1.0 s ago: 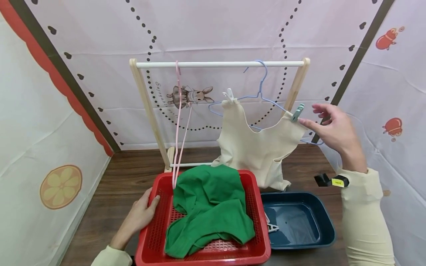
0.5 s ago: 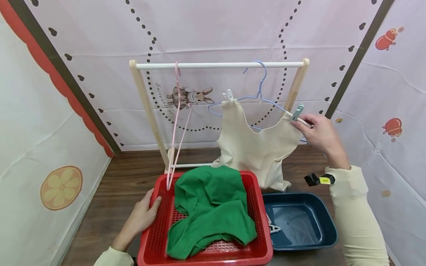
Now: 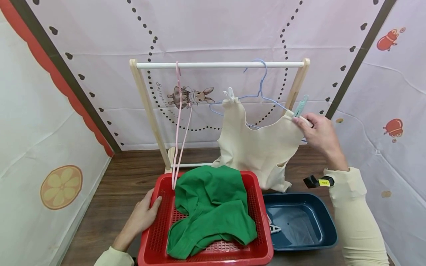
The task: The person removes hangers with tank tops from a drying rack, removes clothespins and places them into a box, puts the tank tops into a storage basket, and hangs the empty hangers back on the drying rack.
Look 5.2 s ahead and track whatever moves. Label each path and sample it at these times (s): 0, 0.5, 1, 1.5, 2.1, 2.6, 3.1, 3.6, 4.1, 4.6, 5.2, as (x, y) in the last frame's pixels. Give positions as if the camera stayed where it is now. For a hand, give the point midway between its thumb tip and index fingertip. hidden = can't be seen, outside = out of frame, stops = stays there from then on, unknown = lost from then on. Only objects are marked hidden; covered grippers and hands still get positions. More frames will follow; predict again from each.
blue wire hanger: (260, 95) (263, 88) (264, 86) (266, 88) (272, 87) (260, 87) (252, 81) (245, 72) (244, 66) (241, 74) (245, 71)
cream tank top: (256, 148) (257, 146) (256, 147) (255, 151) (256, 153) (247, 155) (235, 153) (225, 154) (218, 153) (205, 161) (210, 169)
white clothespin: (230, 95) (229, 86) (227, 85) (224, 86) (228, 83) (212, 84) (199, 71) (183, 56) (172, 38) (152, 49) (151, 42)
teal clothespin: (301, 107) (305, 102) (309, 104) (311, 108) (317, 111) (304, 114) (295, 115) (291, 114) (294, 116) (299, 131) (307, 129)
right hand: (286, 122) (287, 118) (292, 120) (292, 126) (297, 132) (288, 135) (279, 135) (275, 135) (278, 138) (287, 153) (297, 155)

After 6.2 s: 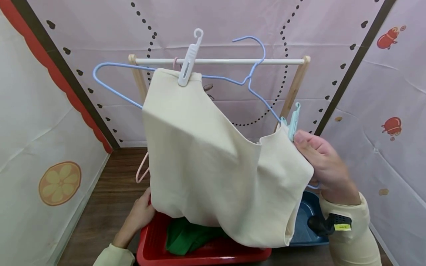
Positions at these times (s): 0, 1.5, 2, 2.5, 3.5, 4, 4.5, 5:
blue wire hanger: (249, 80) (243, 125) (236, 137) (233, 143) (220, 154) (219, 155) stops
cream tank top: (220, 174) (214, 197) (213, 203) (213, 206) (213, 208) stops
white clothespin: (190, 61) (203, 115) (197, 131) (195, 140) (189, 153) (187, 155) (186, 156) (185, 159)
teal clothespin: (293, 123) (275, 155) (268, 162) (265, 165) (252, 166) (249, 168) stops
left hand: (151, 190) (151, 188) (151, 189) (151, 189) (151, 189) (152, 190) (143, 183) (157, 173)
right hand: (279, 144) (262, 169) (256, 176) (253, 179) (243, 179) stops

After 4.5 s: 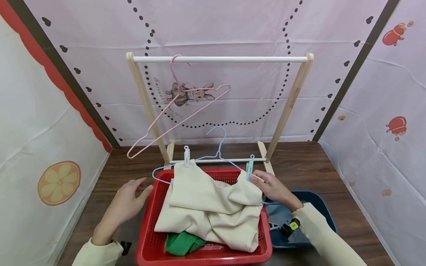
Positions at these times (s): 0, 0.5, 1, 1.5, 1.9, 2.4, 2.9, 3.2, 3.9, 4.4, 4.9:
blue wire hanger: (218, 156) (217, 157) (215, 159) (214, 161) stops
white clothespin: (186, 156) (185, 159) (183, 162) (181, 163) (179, 166) (179, 168) (178, 170) (178, 170) (178, 169) (177, 168) (181, 165)
left hand: (143, 183) (156, 173) (167, 164) (172, 162) (174, 163) (176, 170) (176, 172) (174, 171) (175, 170) (174, 167) (176, 164)

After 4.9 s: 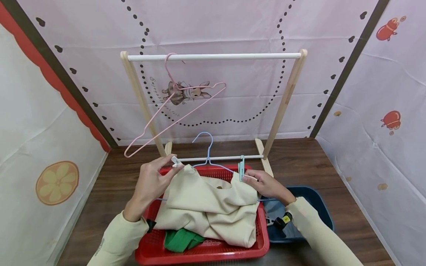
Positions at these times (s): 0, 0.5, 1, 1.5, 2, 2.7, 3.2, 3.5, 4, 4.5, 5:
cream tank top: (210, 208) (210, 208) (211, 208) (214, 209) (220, 217) (198, 200) (201, 201) (204, 202) (206, 203) stops
white clothespin: (177, 163) (188, 168) (199, 174) (218, 181) (234, 190) (252, 198) (258, 203) (259, 203) (261, 205) (265, 208) (265, 208)
left hand: (172, 162) (181, 166) (194, 172) (211, 179) (229, 188) (246, 198) (252, 202) (254, 202) (257, 203) (259, 207) (260, 206)

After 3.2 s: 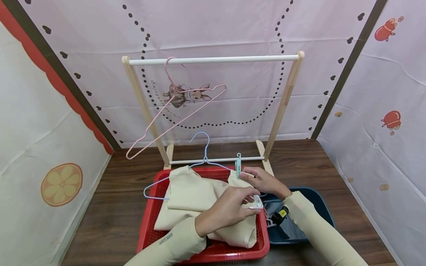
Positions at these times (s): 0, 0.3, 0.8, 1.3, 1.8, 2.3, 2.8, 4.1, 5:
cream tank top: (202, 202) (204, 203) (206, 204) (208, 205) (209, 205) (209, 204) (209, 205) (219, 216) (210, 209)
white clothespin: (257, 203) (259, 204) (261, 205) (264, 209) (264, 208) (265, 208) hidden hidden hidden
left hand: (252, 202) (253, 203) (256, 204) (259, 207) (260, 207) (260, 206) (257, 205) (226, 187) (190, 172)

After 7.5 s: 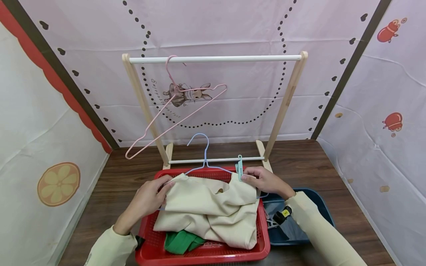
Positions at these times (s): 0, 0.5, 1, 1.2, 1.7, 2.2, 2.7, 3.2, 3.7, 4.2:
teal clothespin: (240, 168) (240, 169) (240, 169) (240, 170) (239, 170) (240, 170) (241, 169) (242, 168) (245, 165) (248, 163)
right hand: (234, 179) (231, 171) (230, 168) (230, 167) (230, 167) (230, 167) (231, 167) (233, 165) (236, 162) (240, 160)

